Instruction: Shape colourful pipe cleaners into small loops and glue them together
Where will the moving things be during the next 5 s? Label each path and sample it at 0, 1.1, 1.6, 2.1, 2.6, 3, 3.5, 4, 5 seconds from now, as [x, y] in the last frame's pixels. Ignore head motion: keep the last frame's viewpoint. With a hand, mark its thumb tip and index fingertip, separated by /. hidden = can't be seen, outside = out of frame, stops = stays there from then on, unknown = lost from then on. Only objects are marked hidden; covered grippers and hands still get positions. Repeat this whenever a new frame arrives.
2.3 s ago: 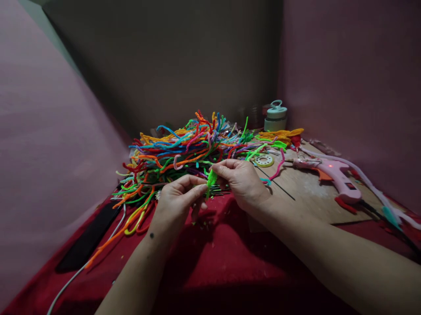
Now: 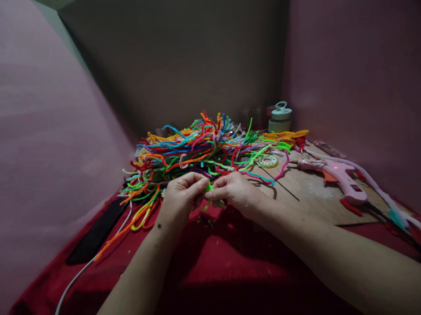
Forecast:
small bright green pipe cleaner loop: [209, 187] [218, 171] [220, 162] [223, 161] [224, 162] [224, 162] [219, 166] [216, 170] [220, 181]
left hand: [210, 180]/[208, 187] [208, 179]/[206, 186] [221, 178]/[222, 182] [220, 177]/[218, 181] [222, 177]/[219, 184] [223, 177]/[223, 178] [220, 175]/[219, 175] [217, 175]/[218, 179] [214, 181]/[220, 185]
right hand: [207, 197]/[216, 202] [213, 176]/[224, 185] [216, 165]/[220, 174] [215, 167]/[222, 174] [217, 166]/[222, 171] [217, 170]/[220, 172] [219, 163]/[221, 168] [217, 166]/[220, 171] [218, 181]/[222, 183]

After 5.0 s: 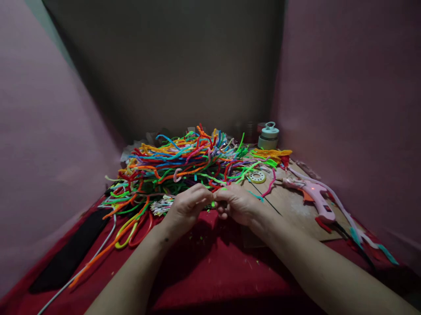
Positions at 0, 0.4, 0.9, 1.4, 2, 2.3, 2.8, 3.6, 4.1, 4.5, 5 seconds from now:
small bright green pipe cleaner loop: [215, 199] [217, 191] [213, 196] [215, 196] [216, 194] [216, 194] [218, 190] [215, 185] [216, 185] [216, 184] [254, 154]
left hand: [209, 200]/[215, 203] [207, 193]/[208, 198] [209, 198]/[208, 202] [211, 205]/[212, 202] [200, 190]/[206, 203] [211, 206]/[212, 217] [202, 188]/[209, 200] [213, 200]/[215, 204] [216, 197]/[215, 209] [215, 194]/[213, 200] [246, 157]/[240, 159]
right hand: [213, 200]/[217, 202] [212, 196]/[213, 199] [211, 197]/[210, 201] [215, 199]/[217, 198] [211, 202]/[209, 204] [213, 200]/[212, 203] [215, 197]/[219, 203] [215, 185]/[217, 192] [215, 190]/[213, 189] [216, 182]/[216, 185] [202, 206]/[201, 210]

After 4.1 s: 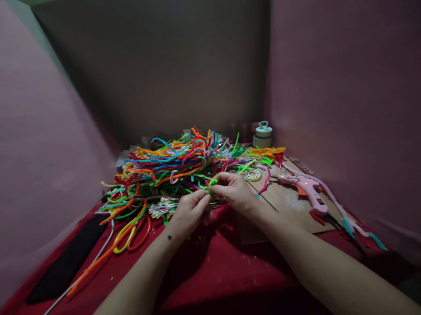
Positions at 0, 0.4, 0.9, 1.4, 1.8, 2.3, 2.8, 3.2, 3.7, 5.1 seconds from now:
small bright green pipe cleaner loop: [212, 185] [212, 183] [248, 152] [264, 151] [264, 158] stops
left hand: [213, 196]/[213, 208] [211, 193]/[211, 200] [240, 156]/[235, 158] [256, 148]/[256, 150] [254, 146]/[253, 149] [243, 187]/[249, 195] [228, 194]/[238, 204] [228, 198]/[236, 203] [201, 187]/[204, 188] [205, 186]/[207, 178]
right hand: [211, 189]/[210, 189] [213, 181]/[212, 184] [199, 206]/[199, 210] [209, 194]/[201, 190] [203, 203]/[197, 199] [199, 216]/[192, 215] [195, 255]/[204, 255] [196, 246]/[207, 254] [194, 239]/[207, 246] [236, 175]/[229, 174]

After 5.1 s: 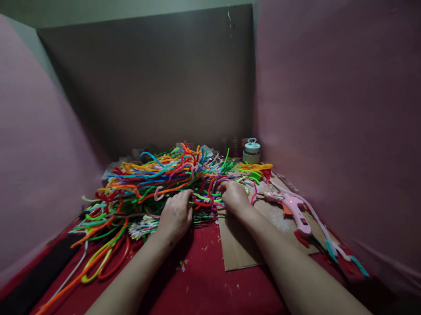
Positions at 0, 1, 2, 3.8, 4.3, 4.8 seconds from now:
long light green pipe cleaner: [242, 179] [224, 161] [218, 159] [155, 154] [180, 161] [180, 161]
long light green pipe cleaner: [201, 197] [201, 197] [201, 197] hidden [187, 193] [189, 188]
left hand: [192, 204]/[195, 195] [207, 208]/[207, 201] [206, 208]/[206, 201] [214, 223]/[223, 210] [181, 202]/[185, 196] [178, 189]/[180, 173]
right hand: [225, 192]/[217, 190] [238, 168]/[235, 169] [231, 173]/[228, 173] [172, 170]/[171, 170] [193, 194]/[194, 193] [191, 192]/[194, 187]

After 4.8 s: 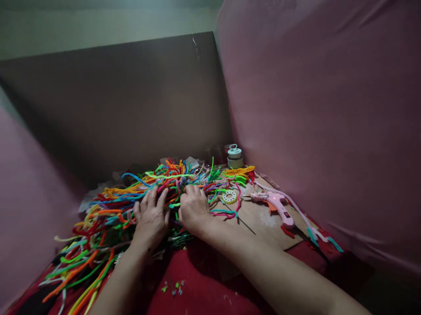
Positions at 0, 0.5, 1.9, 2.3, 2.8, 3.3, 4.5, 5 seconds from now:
small bright green pipe cleaner loop: [240, 179] [240, 179] [240, 179] [240, 179] [240, 179] [240, 179] [240, 179] [238, 162]
long light green pipe cleaner: [176, 205] [217, 165] [221, 177] [221, 174] [218, 175] [219, 171] [218, 173] [225, 152]
left hand: [167, 207]/[167, 191] [167, 206]/[168, 193] [169, 210]/[169, 195] [169, 209]/[169, 195] [169, 211]/[169, 196] [168, 213]/[169, 197] stops
right hand: [180, 208]/[182, 203] [244, 165]/[241, 164] [250, 180]/[248, 177] [250, 184]/[247, 181] [245, 179]/[239, 177] [242, 168]/[235, 167] [235, 172]/[233, 170] [235, 158]/[235, 158]

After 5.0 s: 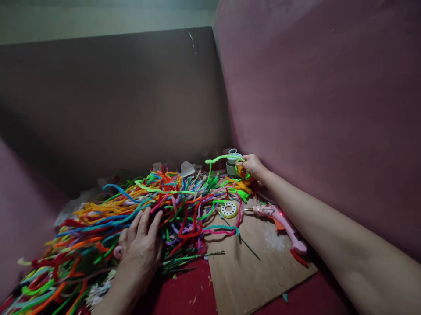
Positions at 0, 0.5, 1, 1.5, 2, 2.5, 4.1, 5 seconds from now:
small bright green pipe cleaner loop: [239, 170] [234, 169] [173, 241] [152, 251] [163, 257] [169, 255] hidden hidden
long light green pipe cleaner: [224, 157] [230, 146] [144, 158] [131, 198] [156, 214] [159, 216] [178, 185] hidden
left hand: [158, 234]/[161, 213] [159, 234]/[161, 213] [177, 249]/[175, 229] [164, 241]/[162, 245] [173, 244]/[169, 251] [175, 244]/[172, 251] [209, 207]/[205, 198] unknown
right hand: [235, 164]/[235, 164] [234, 160]/[235, 160] [186, 208]/[195, 207] [173, 235]/[171, 235] [171, 259]/[173, 262] [173, 260]/[176, 263] [202, 216]/[194, 227] [183, 250]/[186, 262]

